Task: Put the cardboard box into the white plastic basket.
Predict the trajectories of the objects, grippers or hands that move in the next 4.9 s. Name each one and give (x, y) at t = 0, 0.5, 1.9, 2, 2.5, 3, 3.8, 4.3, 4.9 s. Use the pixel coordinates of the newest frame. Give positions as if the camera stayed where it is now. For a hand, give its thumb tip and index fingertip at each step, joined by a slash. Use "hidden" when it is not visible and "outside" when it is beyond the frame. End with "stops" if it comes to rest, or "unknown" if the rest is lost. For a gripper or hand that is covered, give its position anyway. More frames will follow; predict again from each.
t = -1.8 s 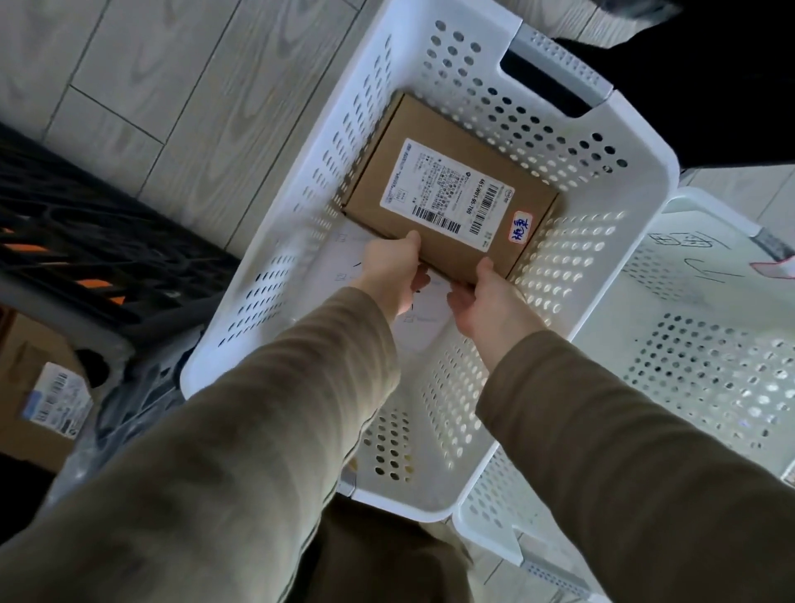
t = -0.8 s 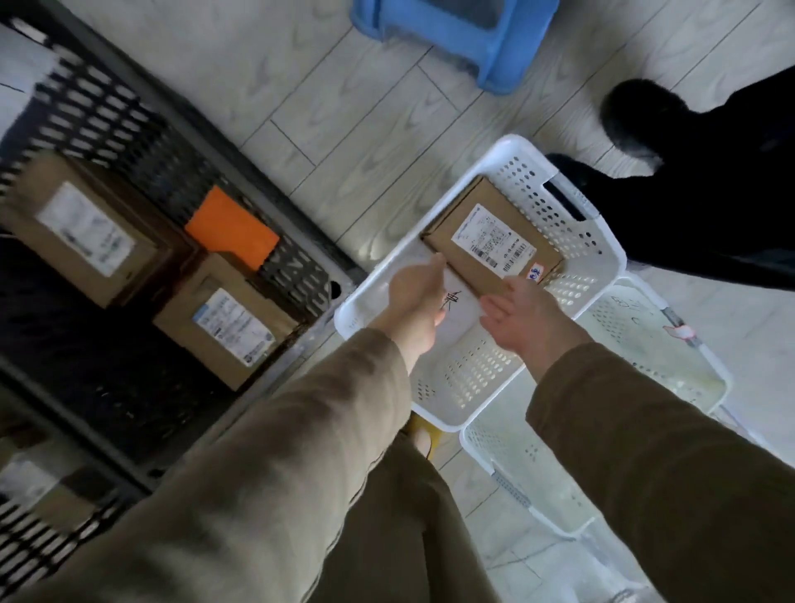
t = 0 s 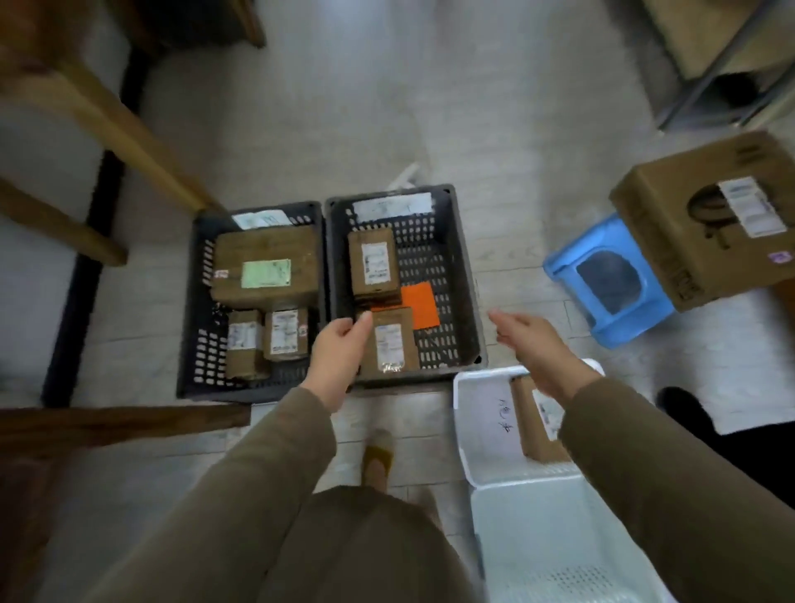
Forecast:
left hand: (369, 313)/(364, 319) outside unknown
right hand: (486, 311)/(484, 322) outside/(30, 312) unknown

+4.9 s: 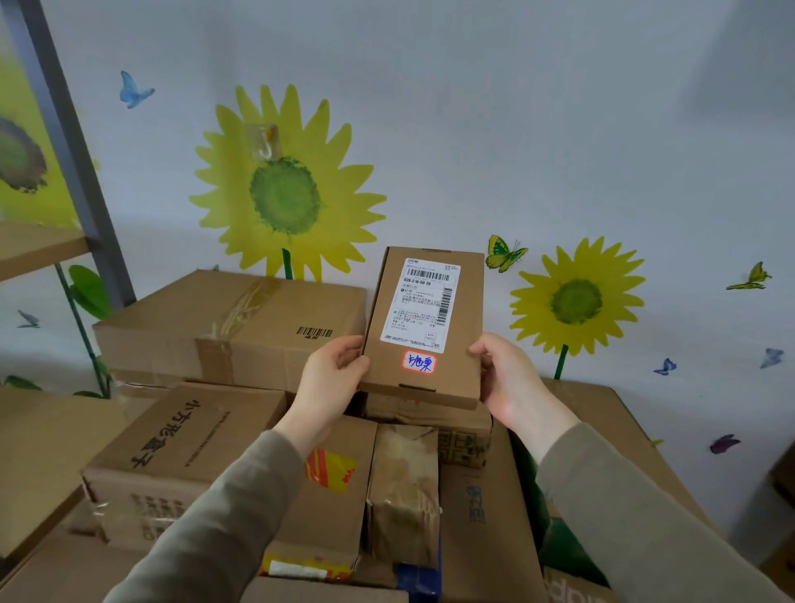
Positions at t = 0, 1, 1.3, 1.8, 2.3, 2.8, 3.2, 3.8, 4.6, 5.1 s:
flat cardboard box with white label: (425, 323) (530, 484) outside hidden hidden hidden hidden hidden hidden hidden
left hand: (362, 360)/(360, 336) (452, 524)/(463, 500) outside unknown
right hand: (467, 353)/(461, 344) (590, 554)/(577, 536) outside unknown

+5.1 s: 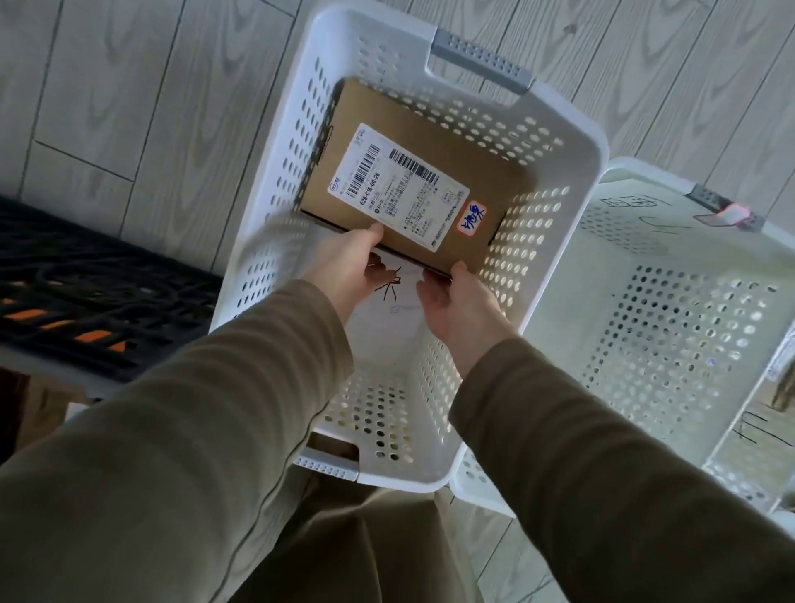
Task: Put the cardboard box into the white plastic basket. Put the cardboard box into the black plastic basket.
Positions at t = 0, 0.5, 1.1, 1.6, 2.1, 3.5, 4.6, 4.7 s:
left hand: (384, 229)/(378, 242) (373, 216)/(371, 225) (320, 260)/(329, 283) unknown
right hand: (447, 267)/(433, 275) (452, 273)/(442, 271) (472, 274)/(470, 286) unknown

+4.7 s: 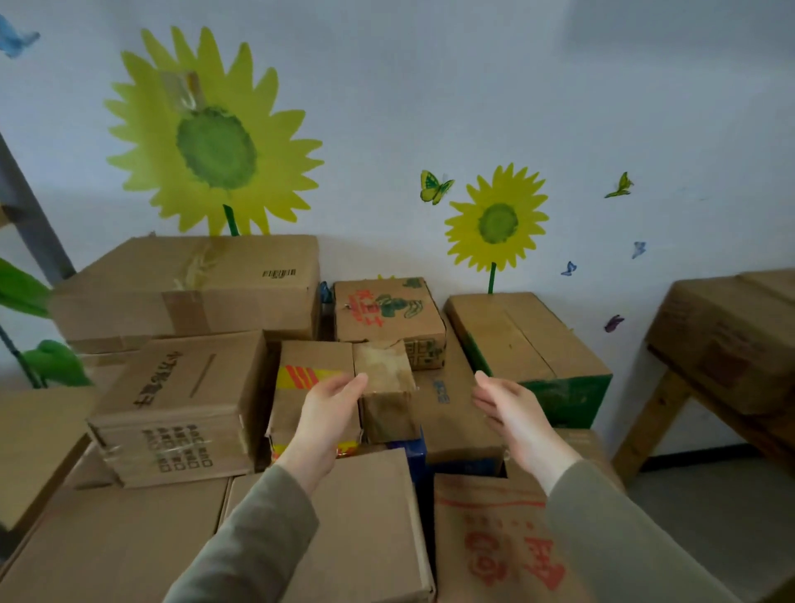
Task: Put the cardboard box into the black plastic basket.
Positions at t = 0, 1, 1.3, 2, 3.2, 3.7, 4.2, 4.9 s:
small taped cardboard box: (386, 388) (405, 381) (425, 378) (434, 348) (437, 361) (441, 373) (512, 447) outside
left hand: (362, 373)/(355, 374) (384, 374)/(385, 367) (420, 379)/(415, 366) (410, 353)/(403, 347) (410, 353)/(406, 350) (410, 367)/(407, 361) (473, 421)/(477, 418) outside
right hand: (473, 373)/(473, 376) (428, 371)/(421, 375) (452, 363)/(447, 364) (464, 342)/(452, 345) (471, 354)/(447, 364) (472, 370)/(454, 367) (538, 435)/(534, 430) outside

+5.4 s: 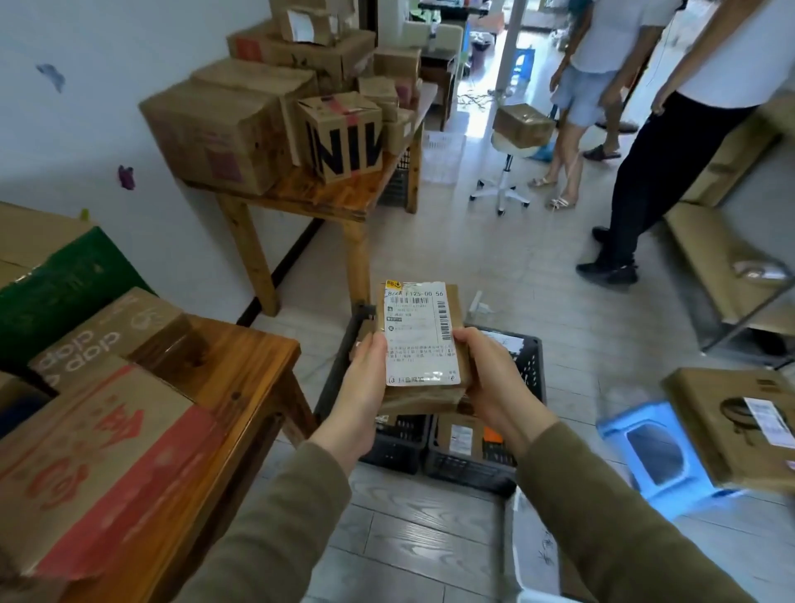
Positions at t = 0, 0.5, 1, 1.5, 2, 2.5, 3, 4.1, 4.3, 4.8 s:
small taped cardboard box: (421, 344) (420, 320) (403, 309) (412, 339) (415, 355) (404, 390) (404, 400) (405, 411) (395, 410) (379, 393)
left hand: (385, 330)/(401, 324) (391, 296)/(412, 305) (392, 303)/(394, 296) (402, 334)/(403, 330) (405, 349)/(405, 346) (394, 384)/(394, 382) (396, 397)/(398, 396) (396, 411)/(394, 408) (387, 410)/(384, 406) (369, 392)/(370, 391)
right hand: (450, 333)/(437, 334) (445, 313)/(431, 314) (424, 304)/(411, 304) (427, 337)/(419, 336) (424, 348)/(422, 355) (411, 383)/(410, 391) (405, 397)/(411, 404) (407, 414)/(410, 417) (398, 413)/(401, 416) (381, 396)/(383, 399)

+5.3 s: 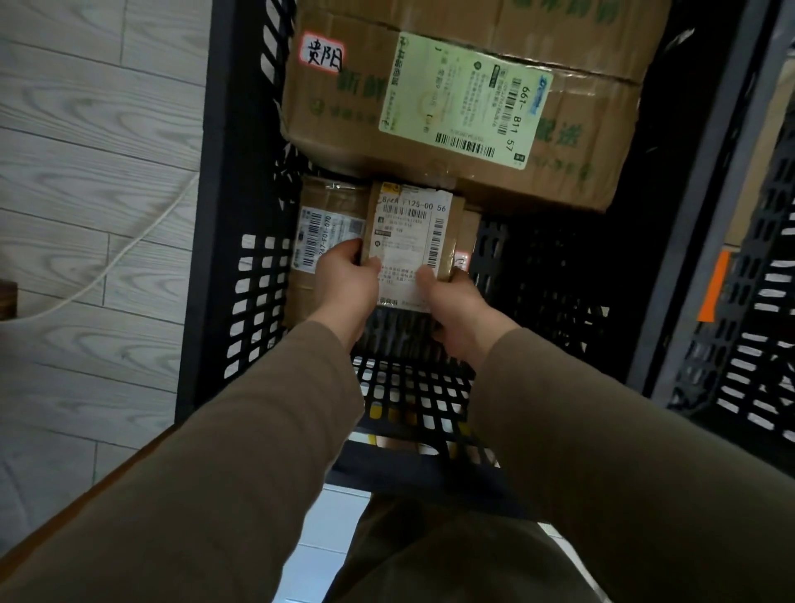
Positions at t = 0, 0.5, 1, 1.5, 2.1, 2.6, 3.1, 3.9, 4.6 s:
left hand: (374, 255)/(380, 243) (393, 223)/(387, 218) unknown
right hand: (417, 270)/(420, 269) (481, 212)/(472, 213) unknown

